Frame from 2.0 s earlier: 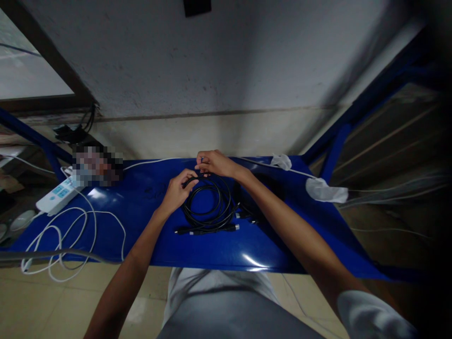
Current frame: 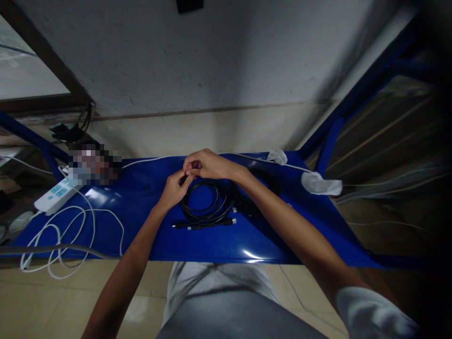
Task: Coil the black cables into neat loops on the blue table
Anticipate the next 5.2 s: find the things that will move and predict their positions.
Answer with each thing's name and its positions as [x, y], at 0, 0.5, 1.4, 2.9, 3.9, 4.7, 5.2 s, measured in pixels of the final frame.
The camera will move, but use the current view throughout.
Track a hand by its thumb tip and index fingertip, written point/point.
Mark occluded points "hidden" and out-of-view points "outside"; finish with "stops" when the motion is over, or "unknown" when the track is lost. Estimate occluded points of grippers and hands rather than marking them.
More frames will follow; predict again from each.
right hand: [192, 172]/[187, 174] [200, 175]/[195, 176] [198, 176]/[189, 176] [193, 175]/[191, 172] [191, 175]/[191, 172] [197, 185]/[193, 172] [193, 179]/[190, 173]

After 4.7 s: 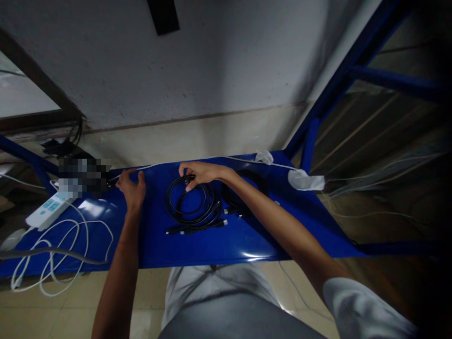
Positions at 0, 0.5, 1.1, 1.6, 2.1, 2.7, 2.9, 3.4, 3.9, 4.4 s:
left hand: [142, 172]/[138, 170] [161, 171]/[160, 168] [182, 182]/[183, 176] [184, 183]/[185, 181] [183, 182]/[183, 182] [185, 183]/[186, 183] [184, 182]/[185, 182] [184, 183]/[183, 180] stops
right hand: [188, 190]/[184, 177] [184, 184]/[181, 178] [185, 184]/[183, 184] [186, 187]/[190, 186] [187, 186]/[188, 186] [185, 185]/[186, 182] [185, 185]/[183, 185] [185, 182]/[183, 184] [183, 181]/[183, 181] [183, 181]/[184, 178]

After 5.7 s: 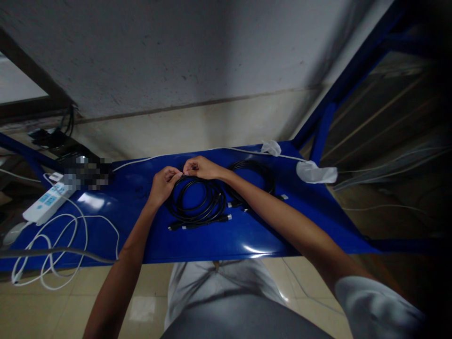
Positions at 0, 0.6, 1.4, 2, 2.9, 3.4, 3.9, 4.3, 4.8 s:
left hand: [183, 173]/[180, 174] [185, 174]/[183, 174] [182, 172]/[181, 173] [182, 171]/[180, 173] [185, 174]/[184, 174] [188, 176]/[185, 175] [194, 186]/[191, 174] [188, 183]/[191, 172] [182, 173]/[182, 167]
right hand: [187, 174]/[185, 174] [187, 174]/[186, 174] [191, 174]/[187, 175] [192, 172]/[188, 173] [187, 180]/[186, 174] [193, 176]/[191, 177] [196, 183]/[195, 179] [201, 181]/[200, 177] [253, 212]/[247, 196]

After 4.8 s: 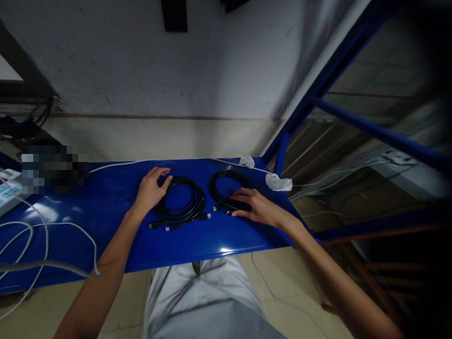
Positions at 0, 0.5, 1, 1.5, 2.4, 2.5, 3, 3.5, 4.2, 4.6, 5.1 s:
coiled black cable: [230, 189] [237, 190] [238, 184] [241, 180] [224, 113] [204, 126] [174, 188] [178, 196] [190, 194] stops
coiled black cable: hidden hidden [236, 192] [236, 192] [236, 192] [236, 192] [236, 192] [236, 192] [238, 176] [237, 186] [240, 182]
left hand: [172, 177]/[172, 171] [165, 173]/[166, 170] [158, 166]/[157, 165] [163, 169]/[164, 166] [229, 207]/[235, 197] [219, 206]/[227, 203] [163, 212]/[170, 208] [143, 188]/[143, 178] [159, 179]/[159, 179] [176, 181]/[175, 180] [192, 187]/[191, 185]
right hand: [234, 214]/[229, 200] [246, 203]/[244, 202] [255, 194]/[253, 190] [252, 189]/[252, 185] [226, 151]/[231, 142] [206, 167]/[212, 156] [177, 207]/[182, 202] [178, 221]/[183, 210] [232, 190]/[241, 192] [230, 200]/[242, 196] [189, 190]/[190, 190]

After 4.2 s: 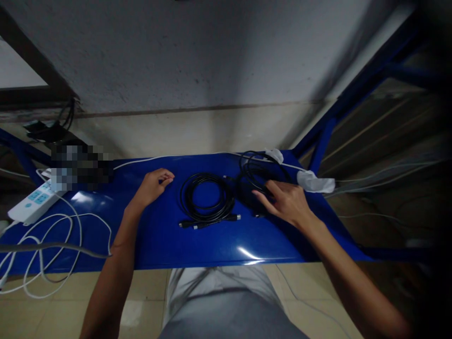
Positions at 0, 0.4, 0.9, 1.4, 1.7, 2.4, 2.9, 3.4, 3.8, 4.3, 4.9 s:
coiled black cable: [263, 176] [261, 186] [263, 184] stops
left hand: [174, 177]/[174, 177] [191, 182]/[190, 180] [208, 190]/[207, 188] [217, 224]/[216, 193] [213, 218]/[215, 214] [212, 213]/[216, 209] [210, 210]/[209, 202] [209, 215]/[215, 207] [208, 214]/[213, 205] [208, 210]/[213, 203] [208, 210]/[212, 203]
right hand: [254, 192]/[265, 195] [252, 202]/[266, 198] [205, 193]/[206, 192] [220, 184]/[221, 186] [219, 186]/[218, 186] [216, 200]/[210, 195] [217, 204]/[212, 196] [218, 206]/[213, 198] [217, 213]/[214, 207] [217, 210]/[214, 203] [218, 215]/[212, 209]

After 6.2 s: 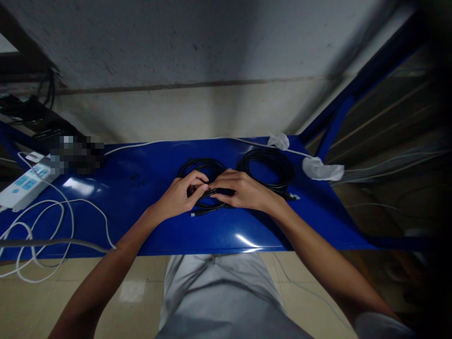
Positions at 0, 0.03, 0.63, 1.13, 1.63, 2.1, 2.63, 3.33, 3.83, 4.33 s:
coiled black cable: [203, 183] [203, 183] [202, 182] [203, 182] [203, 185] [207, 191] [208, 196] [204, 192] [202, 197] [204, 200]
left hand: [207, 187]/[209, 182] [206, 188]/[210, 181] [206, 191]/[212, 189] [205, 191]/[211, 192] [207, 193]/[211, 192] [210, 203]/[214, 198] [209, 210]/[208, 203] [213, 206]/[212, 196] [215, 208]/[215, 204] [214, 211]/[214, 206]
right hand: [213, 195]/[205, 191] [213, 195]/[205, 191] [212, 198]/[202, 194] [211, 200]/[202, 198] [209, 200]/[203, 198] [208, 213]/[201, 206] [214, 203]/[206, 195] [213, 197]/[212, 198] [213, 200]/[211, 204] [223, 209]/[222, 206]

